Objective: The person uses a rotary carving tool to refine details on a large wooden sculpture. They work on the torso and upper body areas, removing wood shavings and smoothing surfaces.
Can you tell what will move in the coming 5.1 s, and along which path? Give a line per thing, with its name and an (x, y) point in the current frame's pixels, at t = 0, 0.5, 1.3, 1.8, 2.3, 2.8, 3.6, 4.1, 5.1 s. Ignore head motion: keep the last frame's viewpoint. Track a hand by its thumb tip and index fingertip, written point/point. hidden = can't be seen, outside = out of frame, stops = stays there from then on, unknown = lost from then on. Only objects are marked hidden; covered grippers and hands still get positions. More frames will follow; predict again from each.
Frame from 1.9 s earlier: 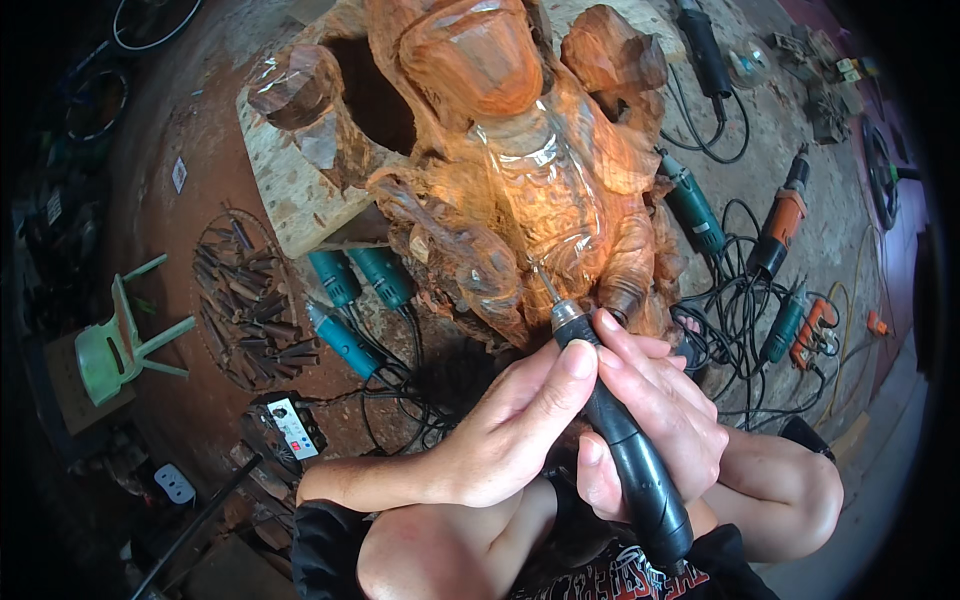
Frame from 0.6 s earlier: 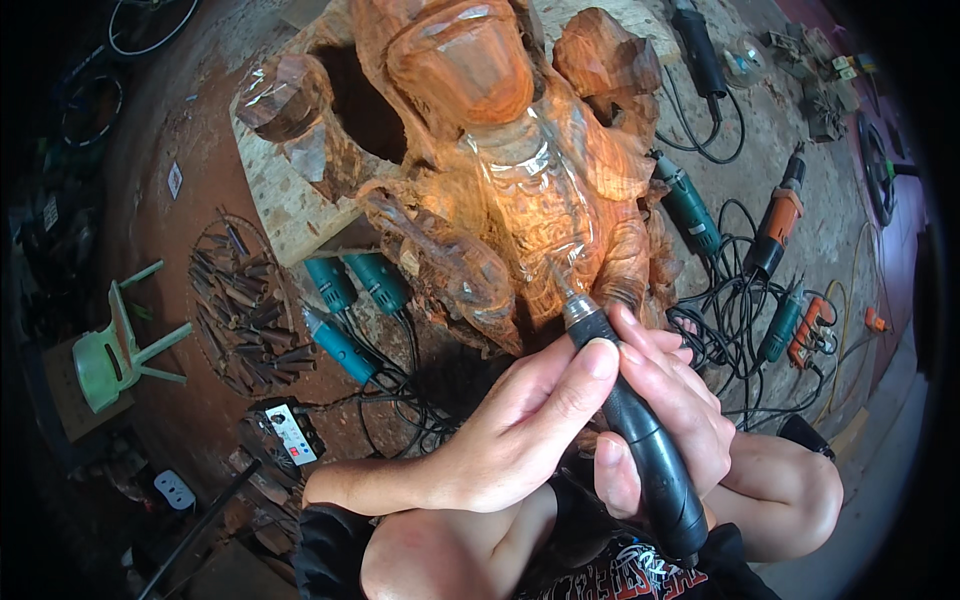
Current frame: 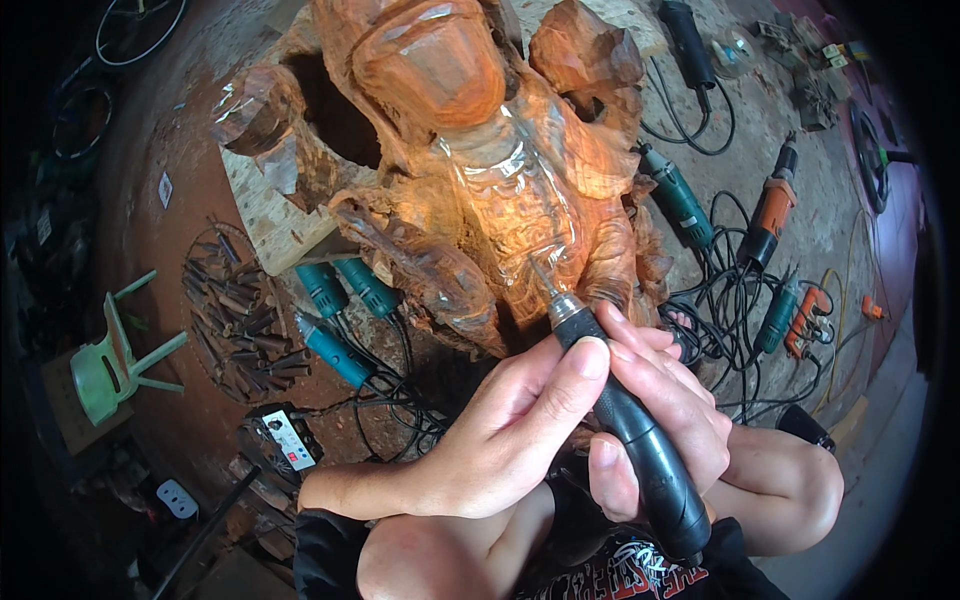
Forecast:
black rotary carving tool: (631, 426) (636, 422) (642, 422) (627, 427) (636, 424) (620, 426) (620, 427) (623, 428) (807, 449)
left hand: (596, 347)/(649, 333) (600, 340)/(654, 332) (608, 346)/(656, 332) (588, 351)/(653, 337) (598, 350)/(655, 335) (570, 341)/(641, 339) stops
right hand: (595, 425)/(622, 340) (598, 426)/(627, 336) (600, 428)/(632, 338) (590, 428)/(613, 343) (596, 427)/(621, 340) (581, 421)/(595, 345) (582, 421)/(597, 345) (583, 423)/(601, 342) (821, 488)/(835, 373)

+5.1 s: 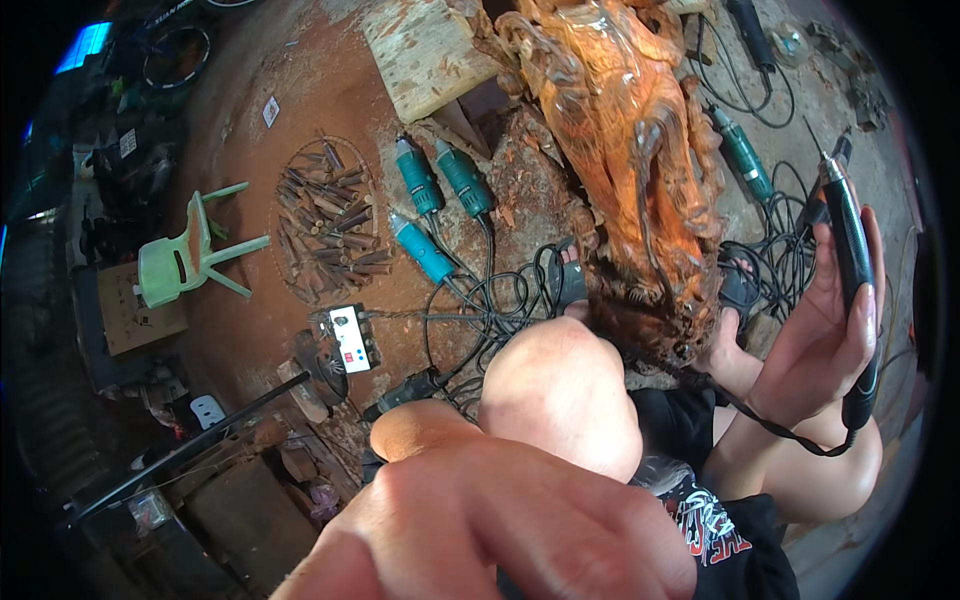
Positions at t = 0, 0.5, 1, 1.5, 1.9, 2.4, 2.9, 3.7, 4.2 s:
black rotary carving tool: (852, 267) (862, 307) (854, 301) (830, 280) (762, 247) (600, 182) (668, 161) (674, 153) (686, 160)
right hand: (875, 289)/(857, 204) (878, 332)/(873, 239) (872, 317)/(862, 231) (833, 282)/(829, 201) (744, 270)/(756, 167) (579, 181)/(579, 104) (642, 175)/(643, 103) (647, 165)/(639, 97) (658, 171)/(646, 103)

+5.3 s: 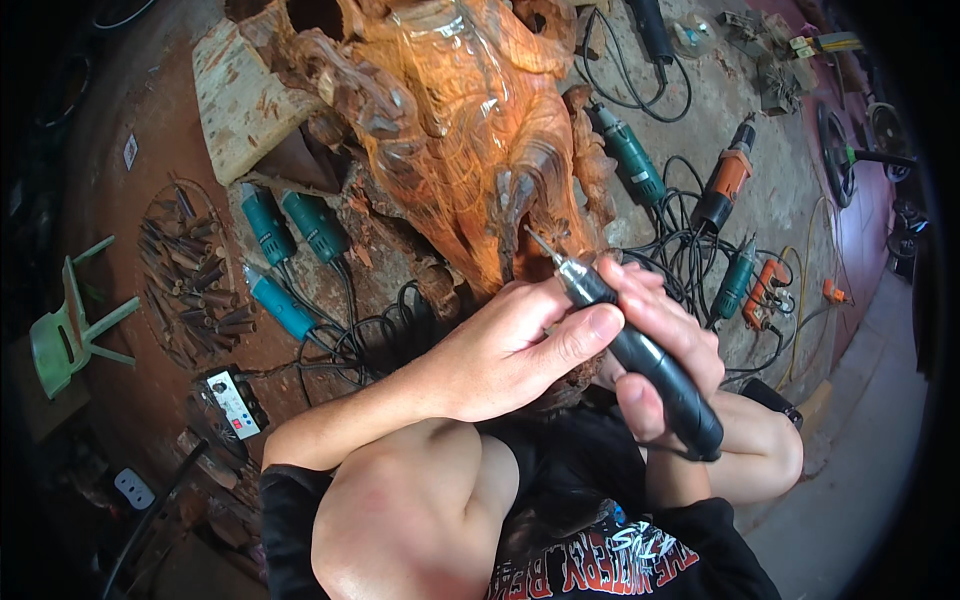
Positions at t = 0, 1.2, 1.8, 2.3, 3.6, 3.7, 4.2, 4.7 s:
black rotary carving tool: (643, 352) (672, 367) (621, 315) (612, 304) (618, 294) (611, 300) (614, 288) (615, 291)
left hand: (617, 317)/(642, 295) (659, 330)/(679, 320) (604, 289)/(630, 276) (593, 292)/(610, 288) (604, 279)/(613, 279) (598, 282)/(609, 283) (601, 268)/(611, 277) (602, 271)/(610, 271)
right hand: (623, 390)/(628, 290) (682, 376)/(734, 293) (617, 355)/(634, 300) (611, 343)/(622, 293) (617, 334)/(628, 280) (617, 336)/(625, 281) (618, 329)/(627, 272) (618, 329)/(629, 271)

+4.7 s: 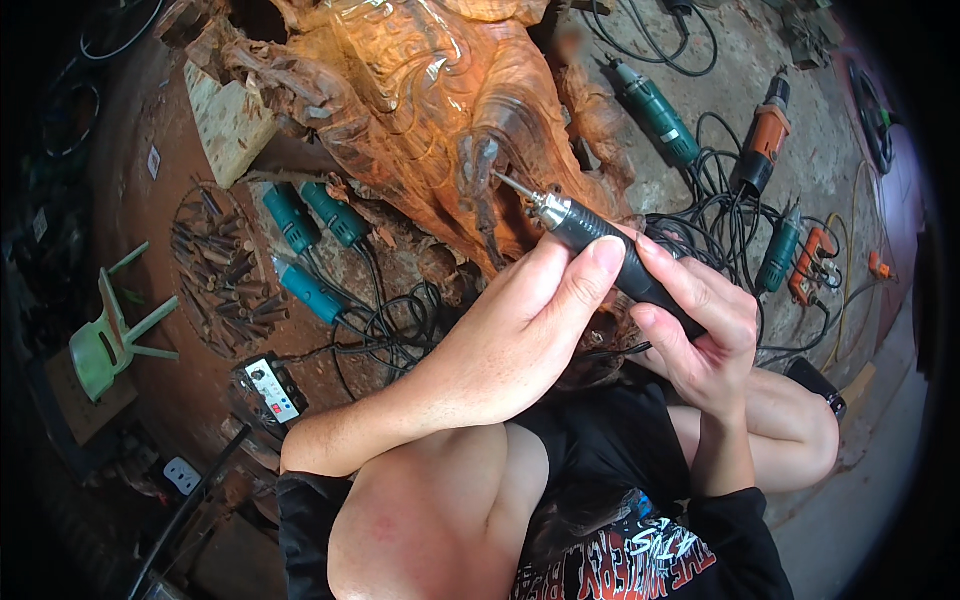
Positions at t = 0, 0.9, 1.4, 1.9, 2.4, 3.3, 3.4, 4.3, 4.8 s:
black rotary carving tool: (627, 265) (633, 312) (611, 352) (602, 323) (610, 322) (603, 327) (602, 328) (604, 327) (657, 310)
left hand: (604, 243)/(624, 241) (620, 259)/(658, 266) (599, 285)/(631, 261) (576, 257)/(615, 247) unknown
right hand: (634, 310)/(640, 242) (662, 386)/(662, 294) (569, 401)/(619, 306) (577, 348)/(602, 261) (579, 348)/(604, 260) (576, 374)/(591, 266) (575, 373)/(588, 266) (577, 374)/(591, 263) (658, 389)/(650, 253)

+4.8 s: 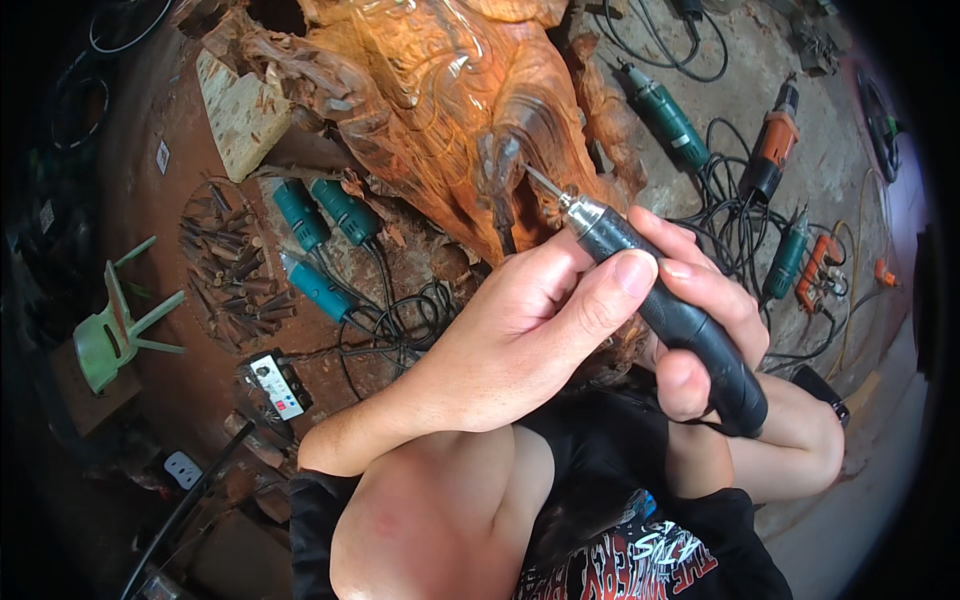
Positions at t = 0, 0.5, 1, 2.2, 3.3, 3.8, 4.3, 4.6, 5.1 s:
black rotary carving tool: (670, 310) (673, 273) (669, 274) (671, 288) (667, 270) (630, 266) (629, 262) (630, 257) (638, 248)
left hand: (632, 260)/(660, 250) (629, 243)/(646, 228) (626, 228)/(640, 224) (620, 255)/(643, 243) (651, 273)/(673, 232) (610, 253)/(644, 237) (611, 243)/(643, 233) (611, 236)/(645, 233) (616, 232)/(645, 230)
right hand: (670, 389)/(664, 254) (680, 320)/(657, 212) (676, 325)/(653, 212) (678, 332)/(650, 230) (759, 299)/(720, 226) (636, 309)/(647, 246) (637, 302)/(648, 239) (637, 299)/(647, 236) (640, 296)/(651, 229)

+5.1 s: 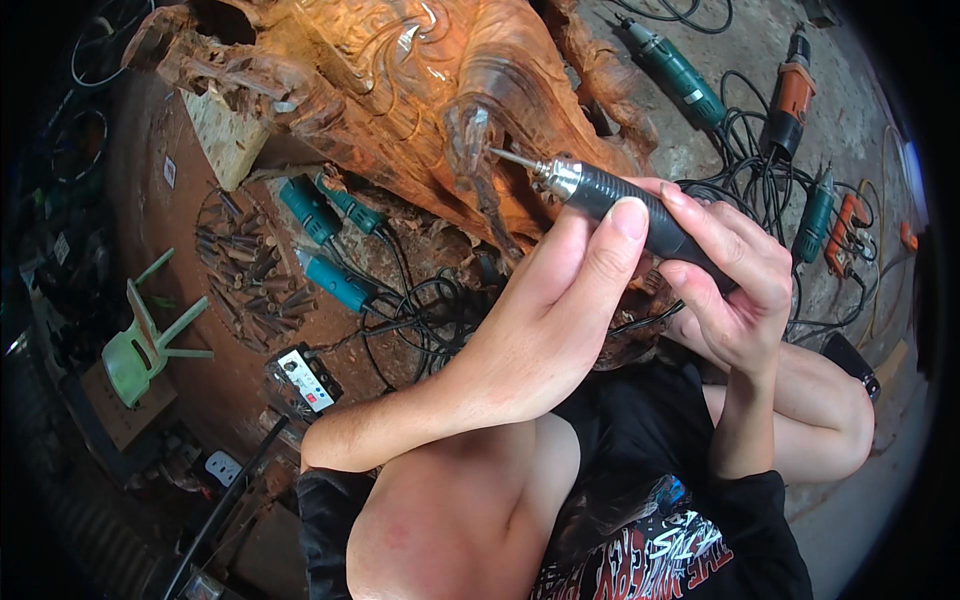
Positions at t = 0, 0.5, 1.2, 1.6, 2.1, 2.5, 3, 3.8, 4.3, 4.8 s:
black rotary carving tool: (651, 220) (647, 226) (650, 217) (651, 212) (652, 212) (707, 289) (685, 438) (660, 383) (636, 363) (646, 346)
left hand: (622, 205)/(659, 199) (619, 199)/(660, 196) (621, 192)/(653, 198) (621, 188)/(655, 197) (622, 189)/(651, 200) (710, 289)/(712, 271) (669, 444)/(756, 382) (634, 319)/(678, 294) (604, 290)/(657, 273) (613, 259)/(655, 280)
right hand: (658, 274)/(664, 198) (660, 272)/(665, 194) (662, 264)/(666, 183) (663, 259)/(668, 179) (662, 261)/(665, 178) (708, 350)/(721, 240) (646, 516)/(709, 429) (618, 401)/(653, 330) (604, 368)/(634, 290) (623, 388)/(649, 261)

